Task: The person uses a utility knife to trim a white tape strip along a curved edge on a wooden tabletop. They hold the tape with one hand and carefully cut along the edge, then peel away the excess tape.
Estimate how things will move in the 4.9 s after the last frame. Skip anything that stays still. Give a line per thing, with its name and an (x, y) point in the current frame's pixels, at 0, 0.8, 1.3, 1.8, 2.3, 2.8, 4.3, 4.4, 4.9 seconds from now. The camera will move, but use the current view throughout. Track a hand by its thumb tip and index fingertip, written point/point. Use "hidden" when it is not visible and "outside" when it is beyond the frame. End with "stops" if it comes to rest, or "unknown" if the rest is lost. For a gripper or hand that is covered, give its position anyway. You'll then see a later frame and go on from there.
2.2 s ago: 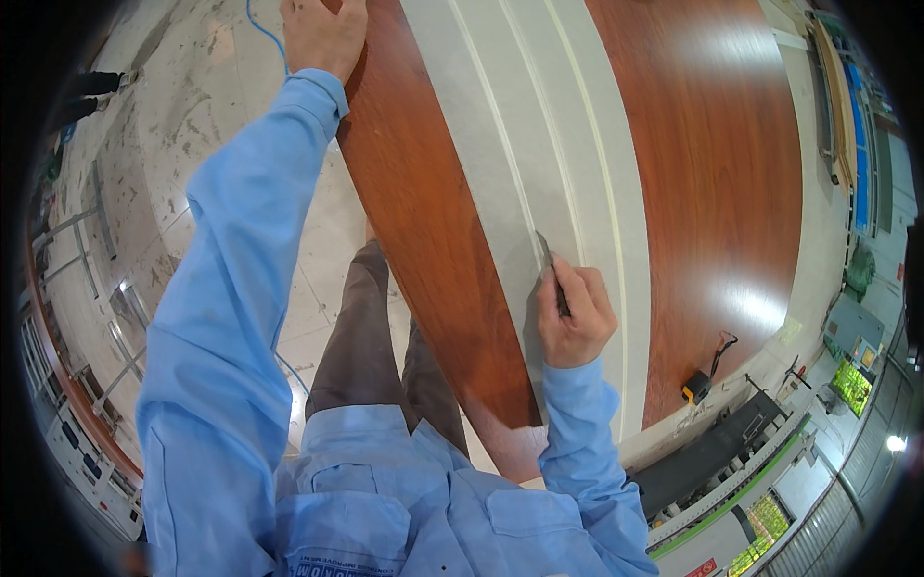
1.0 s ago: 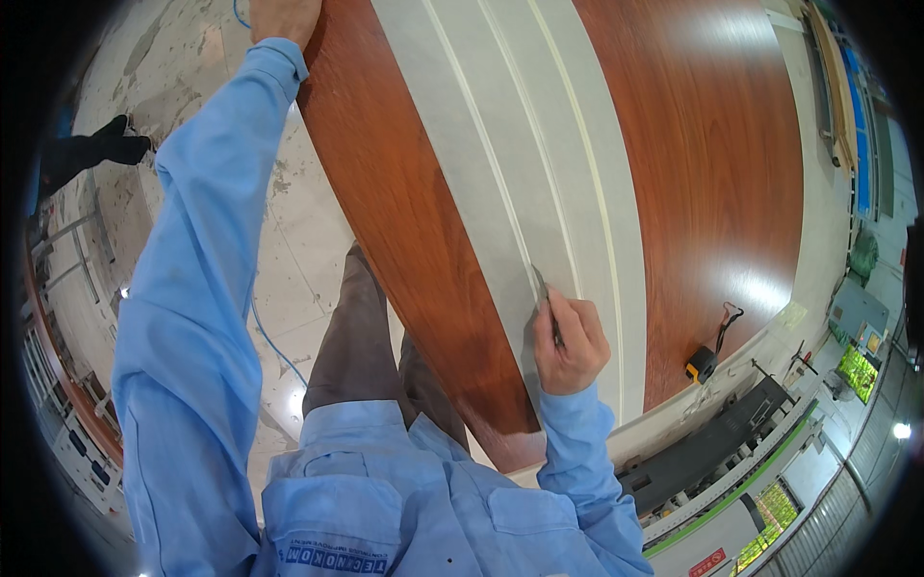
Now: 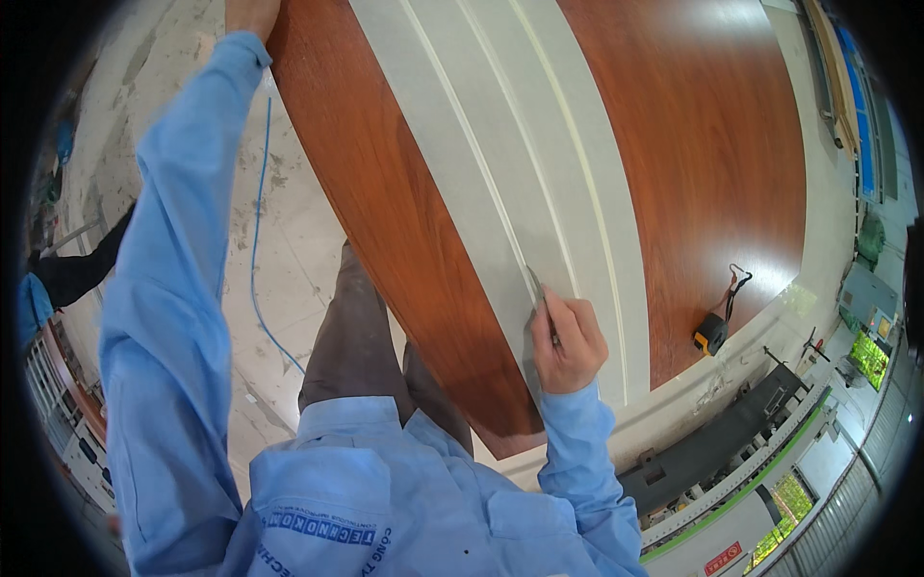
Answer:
gray utility knife blade: (543, 300) (550, 282) (554, 288) (560, 314) (567, 345) (571, 368) (578, 408) (578, 409) (579, 419)
left hand: outside (372, 161)/(335, 149) (366, 152)/(328, 147) (362, 149)/(327, 146) (354, 140)/(324, 142) (342, 133)/(311, 132) (325, 126)/(303, 124) (325, 129)/(303, 126) (327, 138)/(300, 132)
right hand: (542, 307)/(546, 288) (551, 285)/(554, 272) (552, 291)/(555, 280) (558, 317)/(562, 305) (565, 346)/(569, 338) (570, 369)/(573, 362) (577, 410)/(580, 402) (578, 412)/(581, 404) (580, 420)/(583, 413)

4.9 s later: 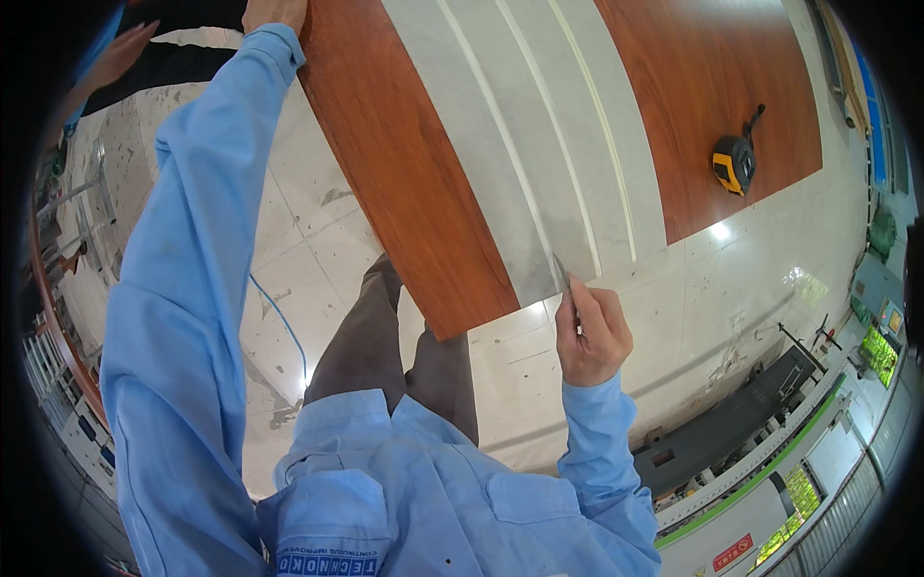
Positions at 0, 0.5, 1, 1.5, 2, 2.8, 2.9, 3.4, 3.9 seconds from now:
gray utility knife blade: (567, 290) (572, 271) (561, 259) (562, 267) (565, 278) (566, 290) (567, 290) (568, 297) (590, 303)
right hand: (570, 296)/(571, 275) (568, 280)/(575, 259) (559, 267)/(563, 245) (559, 274)/(565, 251) (563, 285)/(568, 263) (565, 297)/(572, 276) (565, 298)/(571, 276) (566, 303)/(572, 283) (585, 305)/(596, 286)

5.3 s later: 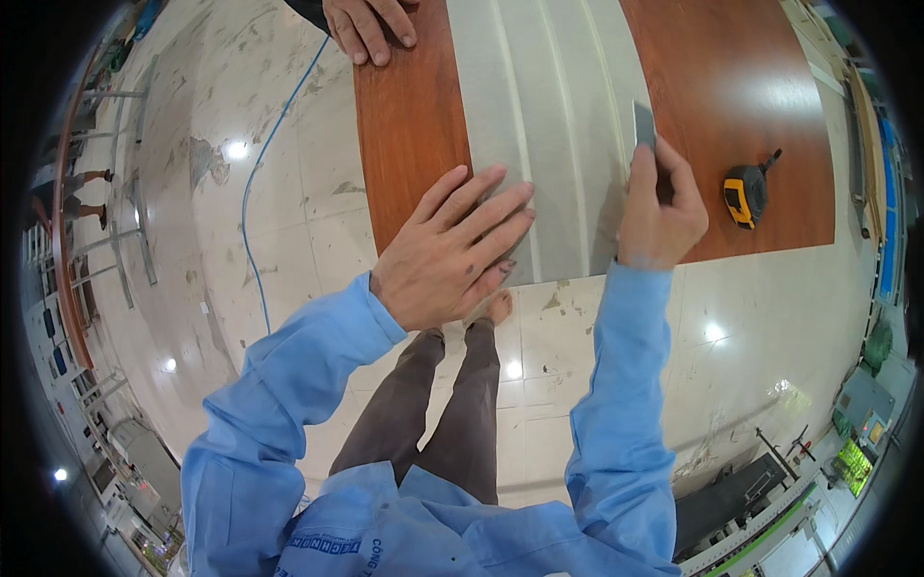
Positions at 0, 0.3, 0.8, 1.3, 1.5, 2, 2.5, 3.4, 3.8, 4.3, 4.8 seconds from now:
gray utility knife blade: (645, 137) (577, 253) (573, 259) (557, 264) (557, 264) (558, 265) (556, 268) (558, 281) (559, 287) (559, 295) (559, 304)
left hand: (490, 266)/(528, 215) (496, 270)/(533, 222) (491, 277)/(536, 235) (491, 272)/(530, 232) stops
right hand: (639, 157)/(644, 145) (574, 271)/(583, 250) (567, 278)/(576, 260) (556, 279)/(563, 261) (558, 277)/(563, 259) (557, 278)/(560, 261) (556, 281)/(559, 264) (557, 300)/(561, 276) (557, 306)/(562, 285) (559, 312)/(563, 290) (560, 320)/(563, 301)

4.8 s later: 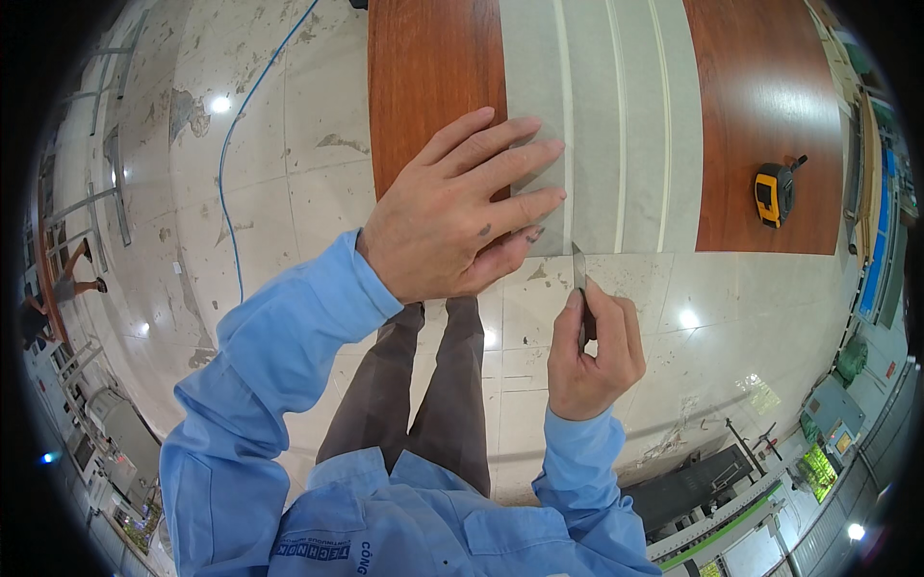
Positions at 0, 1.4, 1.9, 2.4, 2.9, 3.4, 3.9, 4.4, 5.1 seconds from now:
gray utility knife blade: (580, 281) (568, 310) (562, 294) (534, 276) stops
left hand: (504, 232)/(556, 201) (502, 225)/(555, 193) (507, 234)/(514, 218) (528, 280)/(523, 277) (510, 258)/(506, 251) (501, 252)/(503, 249) (508, 252)/(525, 231) (533, 227)/(551, 225) (539, 231)/(557, 228)
right hand: (579, 298)/(586, 278) (562, 323)/(574, 310) (550, 306)/(554, 278) (537, 289)/(535, 283) stops

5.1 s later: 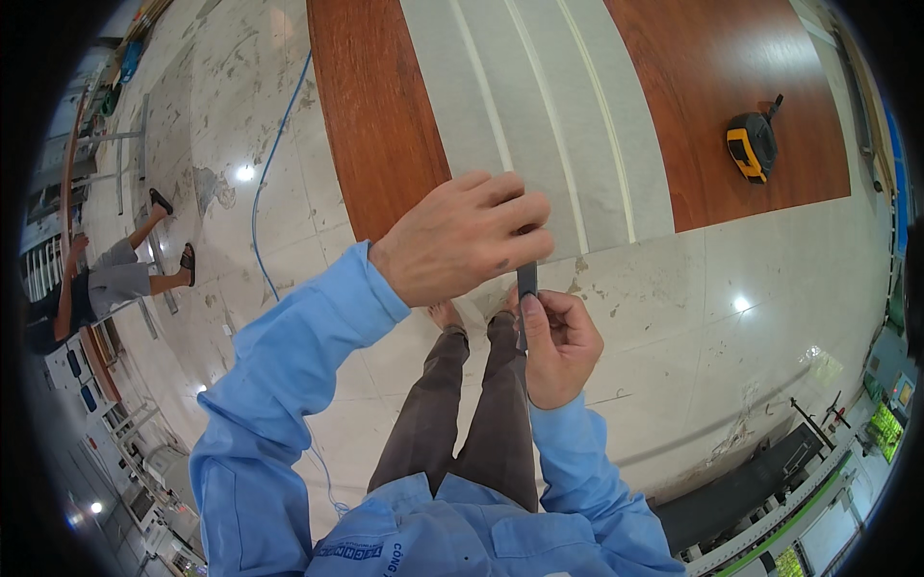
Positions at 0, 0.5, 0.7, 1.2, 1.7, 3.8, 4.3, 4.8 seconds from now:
gray utility knife blade: (527, 290) (522, 294) (531, 293) (578, 308) (578, 336) outside hidden hidden
thin white tape strip: (494, 115) (494, 115) (495, 115) (476, 117) outside hidden outside hidden
left hand: (514, 249)/(526, 242) (511, 247)/(525, 240) (510, 241)/(525, 237) (457, 143)/(461, 148) (160, 90)/(174, 75) unknown
right hand: (525, 302)/(528, 298) (523, 306)/(523, 303) (529, 309)/(529, 305) (575, 318)/(578, 316) (578, 348)/(579, 344) outside unknown

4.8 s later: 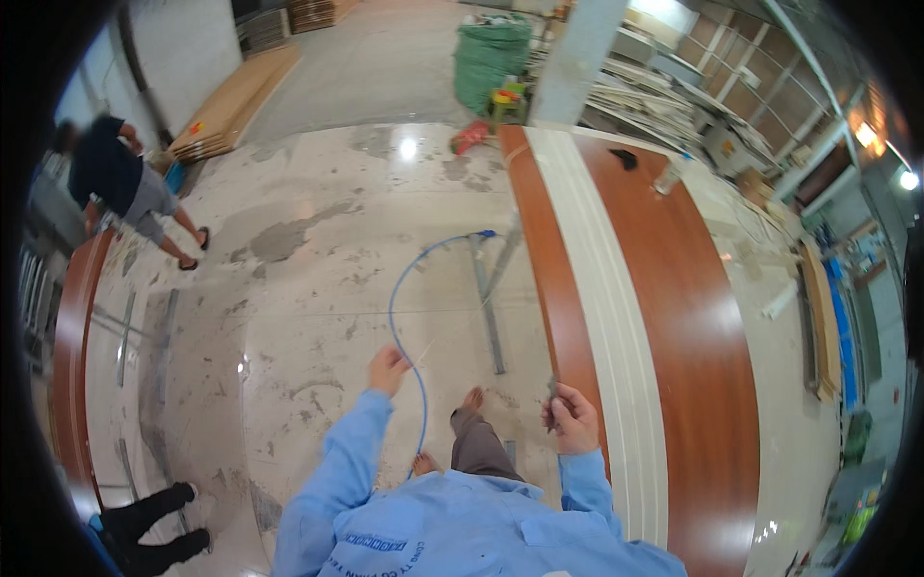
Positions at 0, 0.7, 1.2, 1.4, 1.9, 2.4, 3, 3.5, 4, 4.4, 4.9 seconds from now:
gray utility knife blade: (553, 397) (573, 239) (599, 222) (594, 206) (580, 189) (584, 192) (600, 222) (598, 229) (606, 238) (600, 232) (598, 230)
thin white tape strip: (440, 216) (519, 146) (519, 164) (496, 133) (463, 111) (429, 91) (423, 89) (409, 86) (412, 101) (421, 91) hidden
left hand: (403, 364)/(398, 358) (495, 144)/(494, 143) (514, 162)/(512, 161) (483, 130)/(483, 131) (422, 166)/(419, 165) (419, 93)/(419, 88) (410, 74)/(407, 62) (390, 91)/(384, 81) (399, 101)/(391, 96) (404, 99)/(398, 92) (424, 91)/(411, 75)
right hand: (553, 402)/(551, 386) (575, 242)/(571, 234) (602, 217)/(592, 222) (596, 202)/(587, 205) (575, 186)/(570, 191) (581, 191)/(576, 195) (598, 224)/(592, 225) (596, 232)/(589, 232) (604, 240)/(598, 240) (597, 235)/(591, 235) (595, 233)/(590, 234)

